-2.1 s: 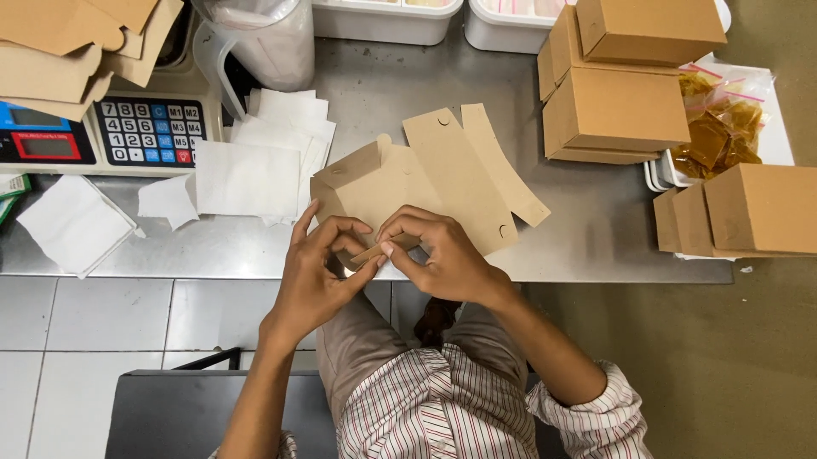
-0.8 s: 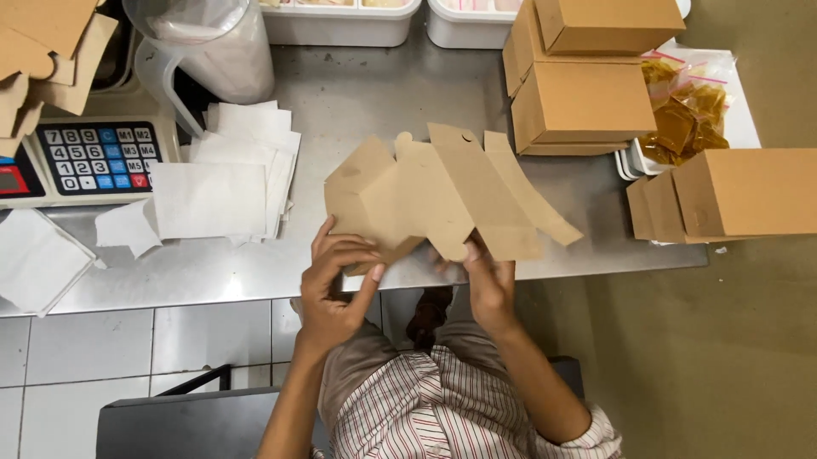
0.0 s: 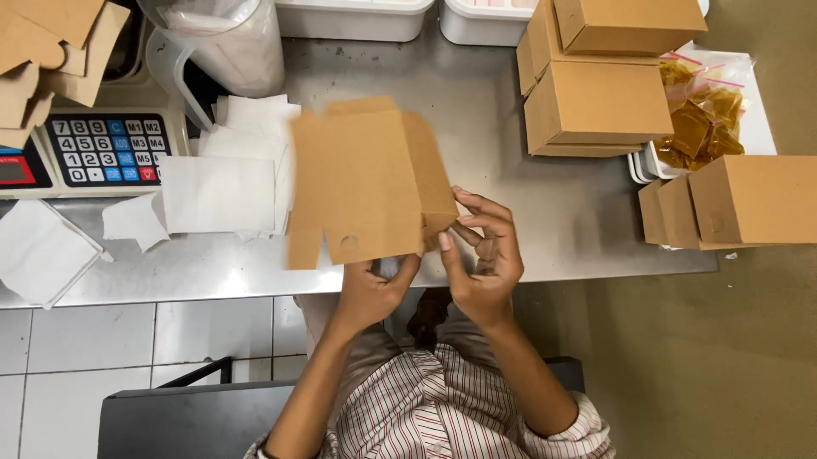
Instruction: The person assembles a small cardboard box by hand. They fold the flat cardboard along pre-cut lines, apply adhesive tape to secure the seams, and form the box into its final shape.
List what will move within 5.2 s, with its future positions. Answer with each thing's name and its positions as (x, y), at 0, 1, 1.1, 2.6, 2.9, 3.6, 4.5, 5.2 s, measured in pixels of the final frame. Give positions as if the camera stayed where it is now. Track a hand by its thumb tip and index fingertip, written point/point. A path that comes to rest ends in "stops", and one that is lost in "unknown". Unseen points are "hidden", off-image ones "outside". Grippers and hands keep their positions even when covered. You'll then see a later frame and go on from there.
brown cardboard folding box: (370, 182) (388, 191) (386, 191) (399, 181) (413, 146) (433, 145) (374, 136) (376, 106)
right hand: (444, 233)/(460, 220) (448, 226)/(456, 227) (448, 225)/(456, 229) (447, 211)/(462, 161) (443, 159)/(456, 141) (461, 118)/(454, 132) (431, 161)/(427, 145) (425, 128)/(435, 135)

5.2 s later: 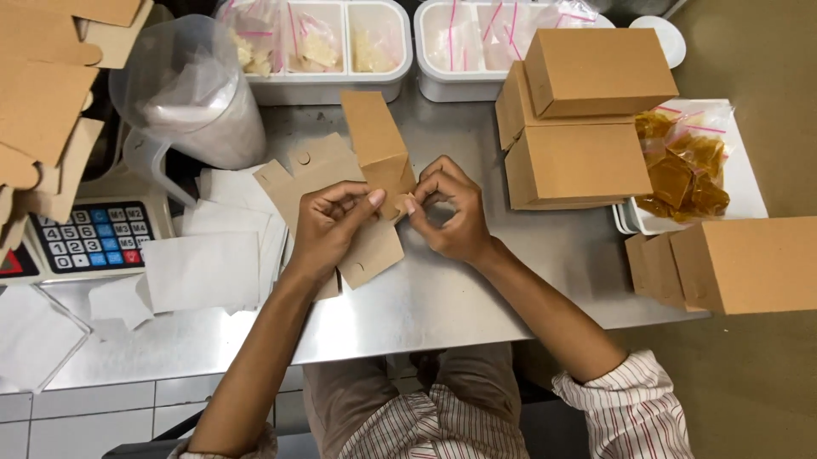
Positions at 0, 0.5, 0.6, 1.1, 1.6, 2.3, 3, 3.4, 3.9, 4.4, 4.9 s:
brown cardboard folding box: (357, 179) (361, 179) (360, 178) (358, 176) (356, 177) (390, 222) (392, 187) (387, 171) (376, 173) (349, 170) (328, 179)
left hand: (378, 196)/(381, 195) (375, 199)/(379, 203) (375, 199)/(379, 202) (378, 203)/(379, 198) (388, 206)/(381, 192) (410, 299)/(432, 295) (357, 268)/(361, 269) (342, 208)/(366, 190) (395, 190)/(391, 192) (393, 197)/(390, 189) (401, 203)/(393, 194)
right hand: (407, 198)/(417, 203) (414, 193)/(425, 199) (414, 194)/(426, 199) (408, 192)/(417, 186) (430, 176)/(422, 167) (468, 134)/(428, 125) (450, 145)/(454, 115) (454, 153)/(452, 144) (443, 178)/(436, 168) (421, 188)/(420, 180) (416, 186)/(414, 181)

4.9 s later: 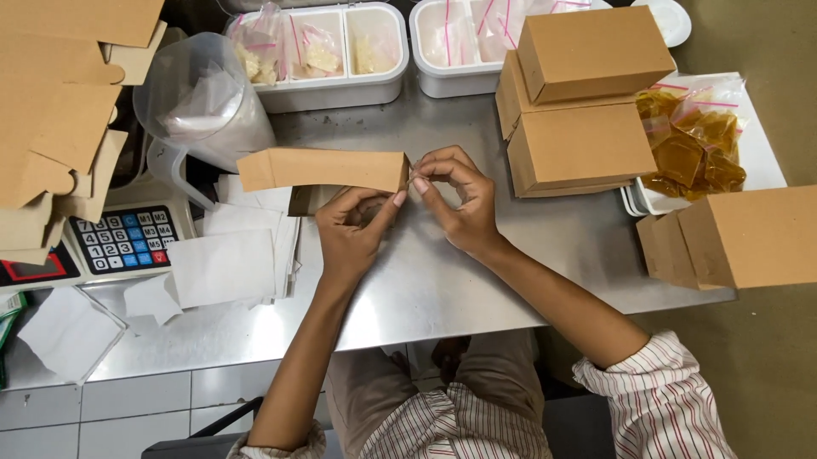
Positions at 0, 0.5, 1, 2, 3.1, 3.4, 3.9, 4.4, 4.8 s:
brown cardboard folding box: (334, 177) (331, 181) (330, 175) (348, 160) (417, 175) (403, 171) (432, 143) (445, 141) (442, 153)
left hand: (405, 197)/(397, 190) (405, 196)/(396, 188) (402, 195)/(392, 188) (404, 195)/(388, 185) (339, 188)/(341, 184) (337, 188)/(338, 184) (373, 191)/(378, 187) (391, 198)/(391, 189) (389, 197)/(391, 188)
right hand: (418, 180)/(416, 175) (413, 185)/(413, 178) (406, 193)/(405, 183) (409, 193)/(415, 151) (456, 165)/(490, 92) (436, 184)/(425, 178) (414, 189)/(417, 186) (413, 189)/(410, 191) (410, 196)/(412, 190)

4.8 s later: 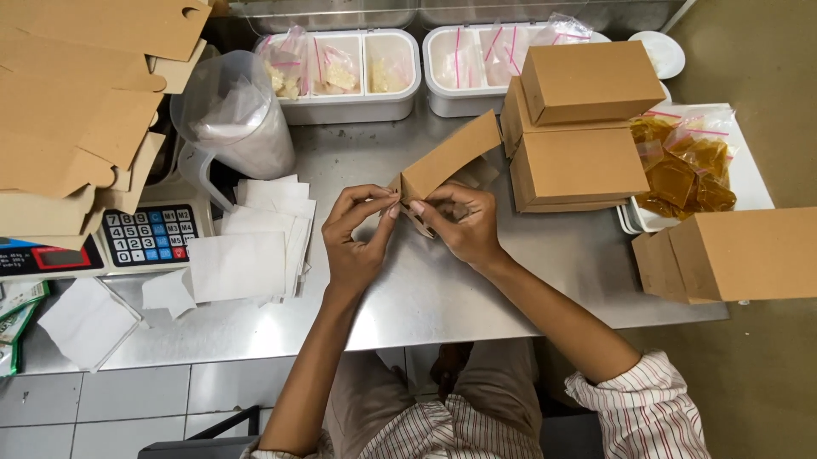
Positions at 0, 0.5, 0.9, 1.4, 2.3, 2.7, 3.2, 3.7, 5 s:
brown cardboard folding box: (447, 166) (447, 167) (454, 167) (453, 169) (451, 173) (408, 197) (387, 213) (378, 212) (392, 152)
left hand: (396, 204)/(398, 195) (396, 205)/(399, 194) (397, 208)/(400, 194) (397, 204)/(397, 196) (402, 211)/(403, 204) (343, 197)/(342, 195) (325, 203)/(318, 177) (345, 193)/(312, 168) (397, 226)/(413, 198)
right hand: (416, 205)/(418, 200) (413, 210)/(417, 204) (410, 209)/(412, 205) (410, 209)/(412, 202) (412, 213)/(409, 205) (404, 228)/(391, 217) (426, 228)/(417, 233) (435, 177)/(426, 168) (443, 106)/(429, 103)

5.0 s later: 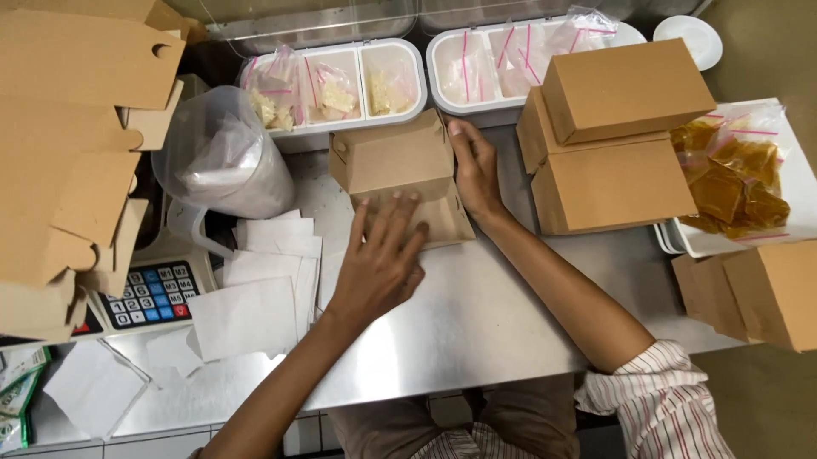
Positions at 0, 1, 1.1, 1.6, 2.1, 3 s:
left hand: (412, 259)/(428, 229) (425, 252)/(411, 240) (424, 253)/(415, 245) (419, 250)/(409, 255) (416, 253)/(406, 254) (417, 250)/(414, 244)
right hand: (455, 124)/(438, 119) (466, 130)/(475, 157) (465, 131)/(479, 160) (361, 124)/(366, 138) (273, 92)/(284, 92) (226, 313)/(215, 317)

